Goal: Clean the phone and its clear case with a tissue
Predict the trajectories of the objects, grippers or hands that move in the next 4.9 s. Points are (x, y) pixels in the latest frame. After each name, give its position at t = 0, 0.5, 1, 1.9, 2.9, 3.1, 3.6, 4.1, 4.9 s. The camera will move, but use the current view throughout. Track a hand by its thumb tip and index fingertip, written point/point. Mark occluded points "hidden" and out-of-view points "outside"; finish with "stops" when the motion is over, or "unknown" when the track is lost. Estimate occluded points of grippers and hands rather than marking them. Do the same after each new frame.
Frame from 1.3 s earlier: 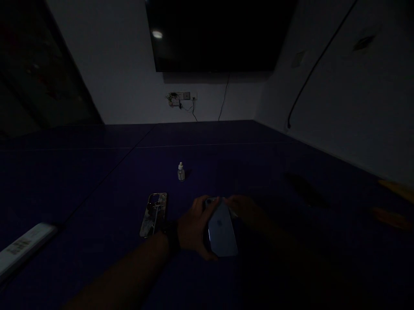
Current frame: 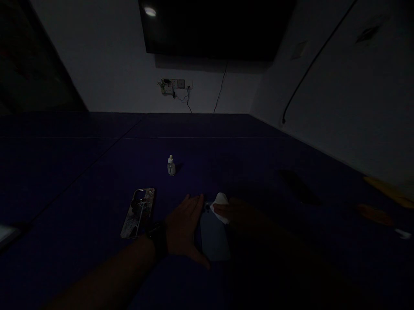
white tissue: (221, 208) (218, 203) (220, 206) (222, 200) (220, 204) (216, 203) (212, 207) (222, 203) (217, 208)
left hand: (211, 271)/(206, 195) (210, 271)/(206, 196) (212, 268)/(203, 200) (214, 266)/(206, 200) (214, 265)/(206, 202) (214, 266)/(206, 202) (213, 269)/(208, 203) (214, 266)/(207, 203) (214, 263)/(205, 202)
right hand: (228, 220)/(210, 211) (228, 215)/(211, 207) (230, 217)/(211, 209) (225, 211)/(215, 204) (223, 215)/(208, 207) (223, 211)/(210, 203) (222, 217)/(206, 209) (230, 214)/(215, 206) (228, 218)/(214, 210)

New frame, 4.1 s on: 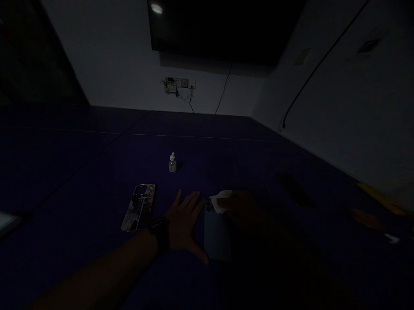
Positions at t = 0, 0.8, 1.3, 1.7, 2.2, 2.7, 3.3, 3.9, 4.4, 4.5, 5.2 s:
white tissue: (221, 201) (216, 207) (219, 206) (221, 210) (220, 216) (219, 207) (221, 213) (224, 208) (223, 217) (218, 216) (219, 225)
right hand: (228, 212)/(214, 205) (227, 217)/(213, 209) (225, 219)/(214, 208) (227, 215)/(215, 209) (228, 217)/(211, 213) (230, 214)/(213, 208) (230, 218)/(213, 212) (233, 216)/(216, 208) (231, 222)/(216, 214) (231, 222)/(214, 216) (229, 231)/(214, 224)

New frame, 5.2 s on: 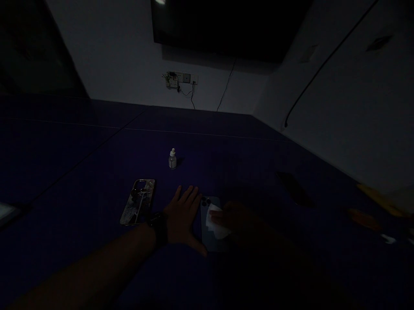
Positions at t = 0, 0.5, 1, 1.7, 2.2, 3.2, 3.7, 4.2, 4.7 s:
white tissue: (217, 221) (217, 217) (226, 218) (223, 221) (215, 222) (213, 216) (220, 218) (217, 223) (210, 223)

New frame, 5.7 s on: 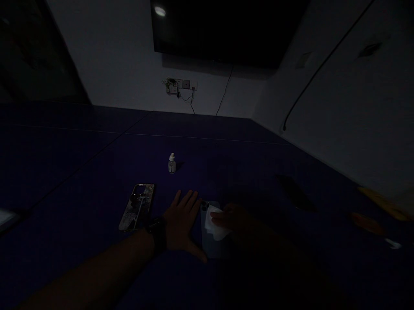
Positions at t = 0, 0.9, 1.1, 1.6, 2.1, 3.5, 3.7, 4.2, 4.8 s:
white tissue: (216, 222) (222, 212) (216, 206) (222, 211) (216, 210) (222, 209) (218, 218) (223, 211) (221, 218)
right hand: (225, 231)/(210, 224) (230, 216)/(213, 211) (230, 216)/(211, 208) (230, 216)/(214, 211) (229, 221)/(213, 214) (231, 216)/(214, 210) (229, 220)/(213, 217) (227, 214)/(213, 213) (230, 224)/(216, 222)

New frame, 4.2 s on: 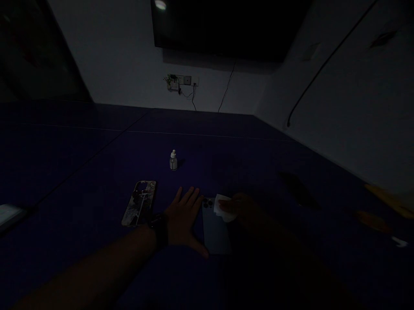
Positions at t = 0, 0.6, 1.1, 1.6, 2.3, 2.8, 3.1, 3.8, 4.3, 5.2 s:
white tissue: (224, 208) (223, 215) (223, 221) (217, 222) (225, 221) (218, 223) (226, 220) (219, 218) (216, 228) (223, 211)
right hand: (228, 211)/(215, 209) (231, 220)/(217, 219) (232, 223)/(217, 222) (228, 226)/(213, 221) (230, 227)/(214, 221) (224, 230)/(208, 224) (225, 229)/(209, 220) (225, 224)/(210, 219) (224, 232)/(208, 228) (234, 214)/(220, 211)

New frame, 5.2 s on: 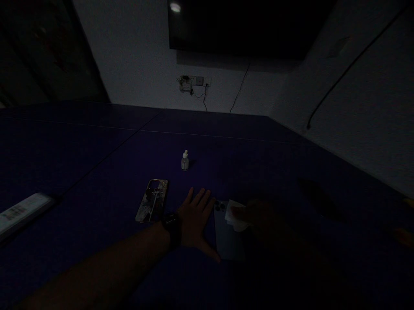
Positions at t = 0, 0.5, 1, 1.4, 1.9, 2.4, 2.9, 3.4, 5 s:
white tissue: (236, 215) (230, 206) (236, 217) (226, 220) (233, 229) (230, 231) (222, 226) (227, 223) hidden
right hand: (248, 220)/(232, 215) (242, 215)/(226, 205) (243, 219)/(228, 213) (240, 230)/(221, 217) (241, 236)/(224, 227) (243, 239)/(222, 228) (239, 241)/(218, 225) (242, 235)/(222, 221) unknown

